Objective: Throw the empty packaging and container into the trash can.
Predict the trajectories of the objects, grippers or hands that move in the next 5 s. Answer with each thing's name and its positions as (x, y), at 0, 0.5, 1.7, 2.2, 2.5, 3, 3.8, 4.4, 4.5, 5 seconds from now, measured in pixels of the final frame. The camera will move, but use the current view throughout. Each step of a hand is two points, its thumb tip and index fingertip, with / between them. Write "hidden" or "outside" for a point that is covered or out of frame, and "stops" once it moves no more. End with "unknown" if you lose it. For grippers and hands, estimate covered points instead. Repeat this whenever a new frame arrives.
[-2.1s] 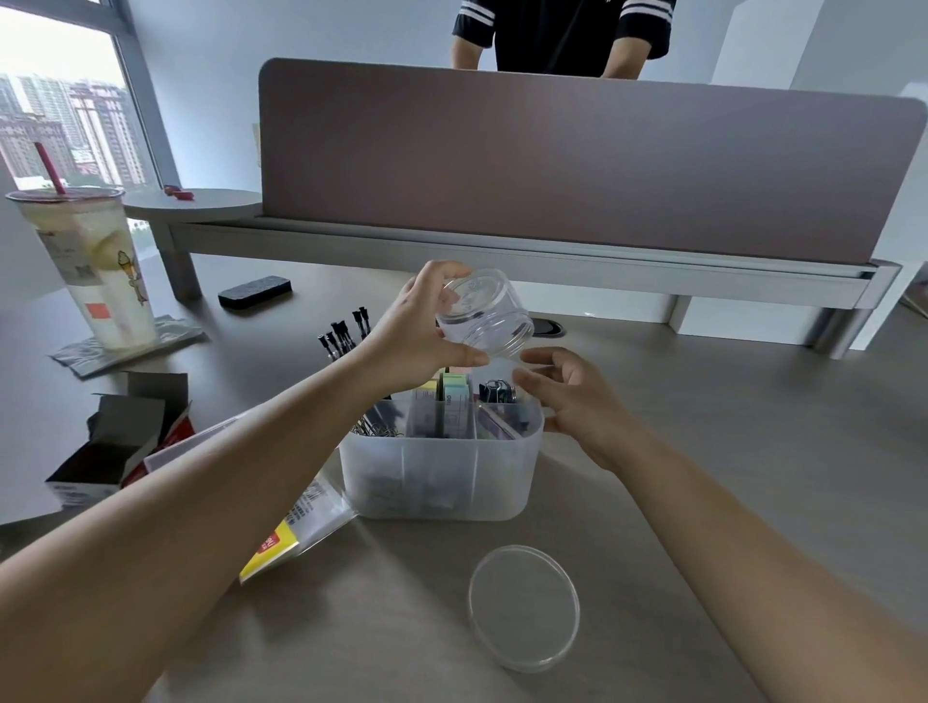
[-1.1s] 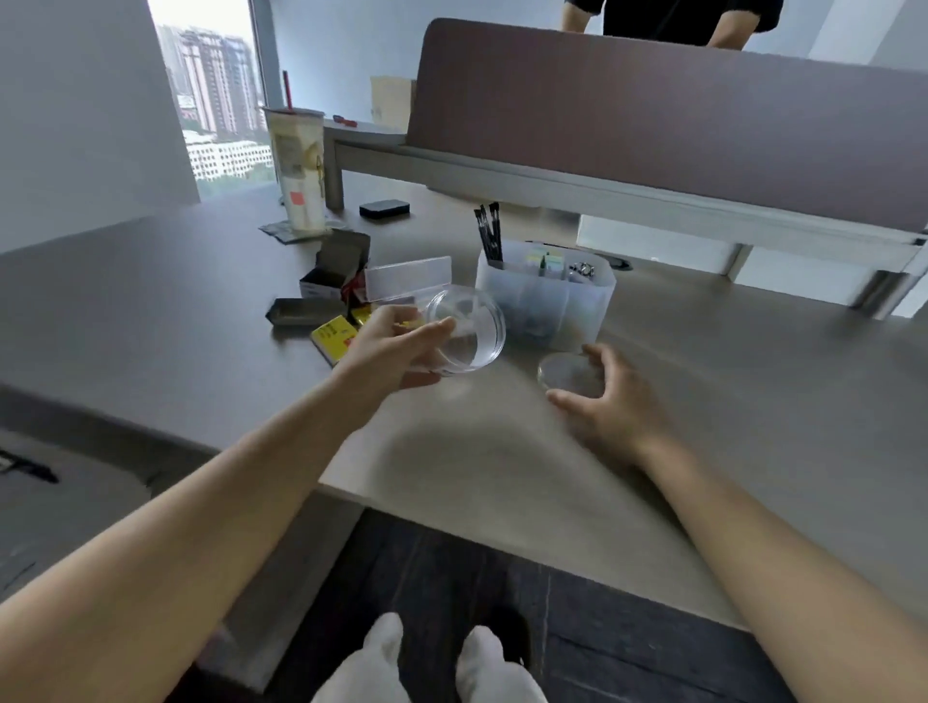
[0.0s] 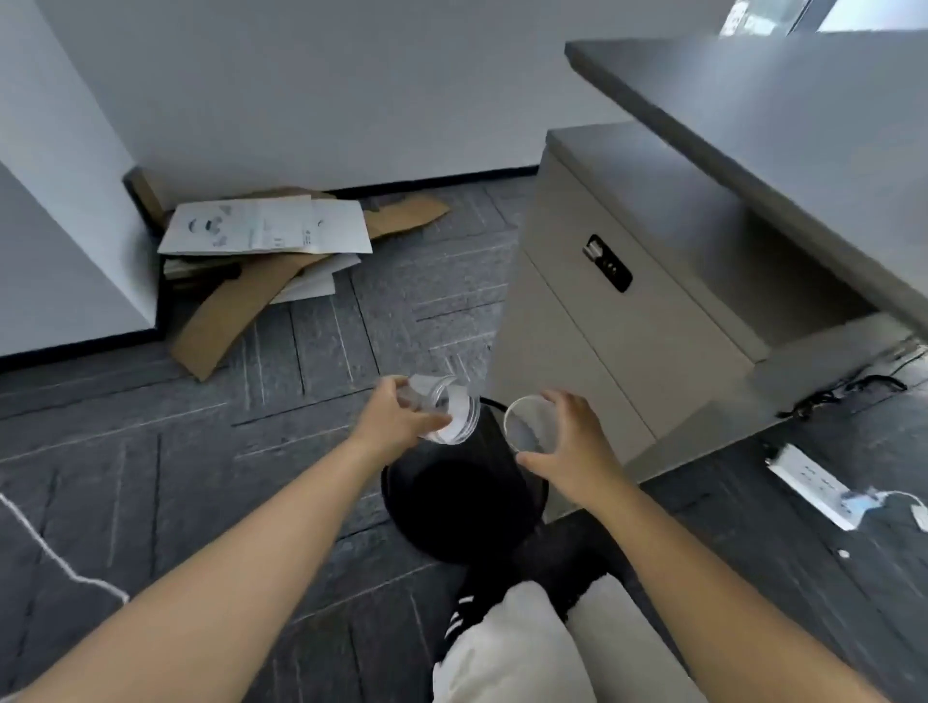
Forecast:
clear round plastic container: (441, 407) (480, 530) stops
clear round plastic lid: (531, 425) (463, 484) stops
yellow packet with colorful print: outside outside outside outside outside outside outside (631, 193) (518, 269) (422, 454)
clear plastic case with yellow wrapper: outside outside outside outside outside outside outside outside (710, 202) (488, 442)
left hand: (451, 414)/(414, 377) (443, 444)/(426, 418) outside outside outside outside outside (608, 142)/(556, 181) (477, 246)/(450, 268) (397, 444)/(390, 452)
right hand: (512, 453)/(536, 388) (498, 453)/(509, 418) outside outside outside outside outside outside (703, 257)/(737, 281) (485, 452)/(499, 459)

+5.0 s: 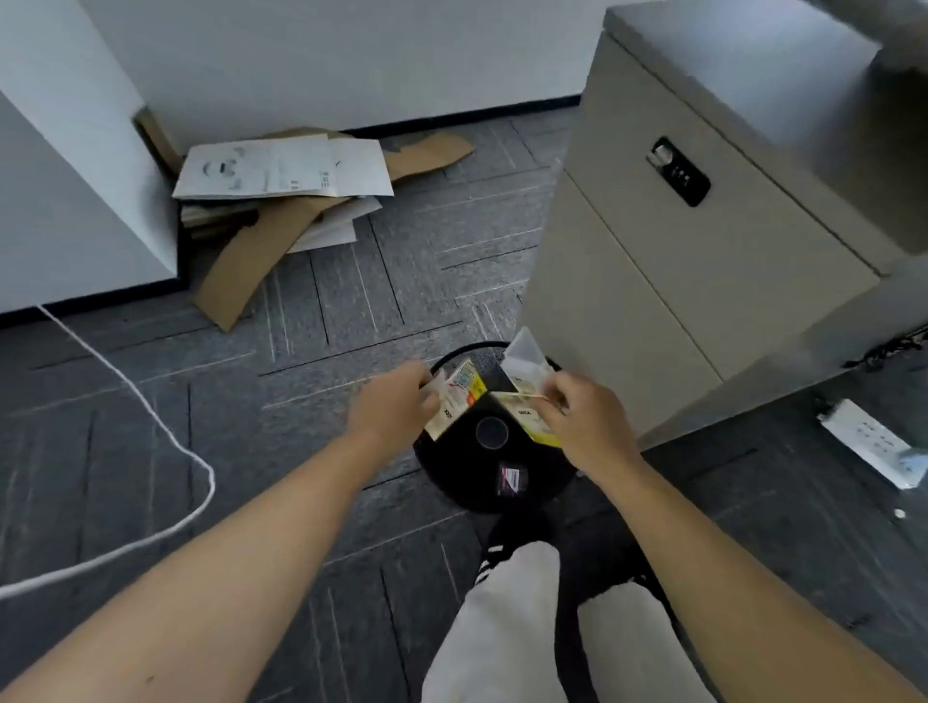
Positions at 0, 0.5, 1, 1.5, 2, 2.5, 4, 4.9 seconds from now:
yellow packet with colorful print: (454, 399) (457, 435) (459, 469) (459, 469) hidden hidden hidden hidden
clear plastic case with yellow wrapper: (528, 384) (526, 444) (485, 470) (485, 470) hidden hidden hidden hidden
clear bag with yellow header: outside outside outside outside outside outside (486, 331) (503, 467)
flat red and white box: outside outside outside outside outside outside (605, 347) (488, 428)
left hand: (429, 385)/(422, 393) (468, 414)/(453, 393) (497, 360)/(486, 321) outside outside outside (472, 346)/(468, 297) (482, 386)/(471, 365)
right hand: (527, 393)/(542, 400) (528, 414)/(538, 379) (596, 372)/(603, 345) outside outside outside (614, 382)/(641, 335) (577, 395)/(589, 368)

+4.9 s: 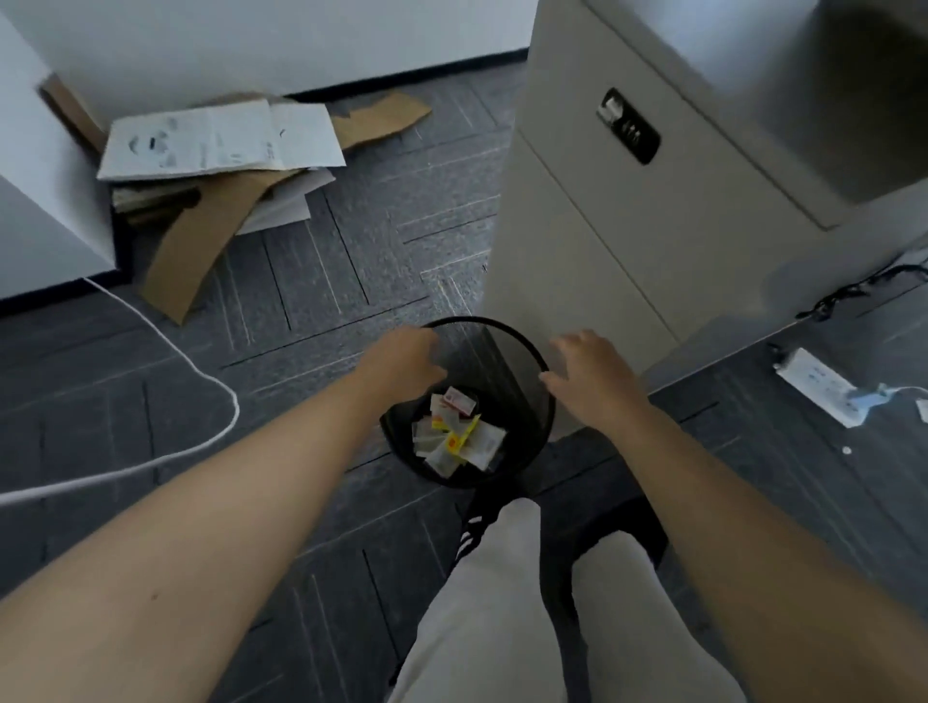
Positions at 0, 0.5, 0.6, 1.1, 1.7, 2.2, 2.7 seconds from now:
small open red cardboard box: hidden outside outside outside outside outside (481, 247)
open white and red cardboard box: outside outside outside outside outside outside (677, 195)
left hand: (443, 365)/(432, 344) (624, 124)/(611, 35) (768, 38)/outside outside outside outside (510, 276)/(454, 189)
right hand: (538, 367)/(549, 339) (912, 134)/(893, 50) outside outside outside outside (671, 244)/(712, 161)

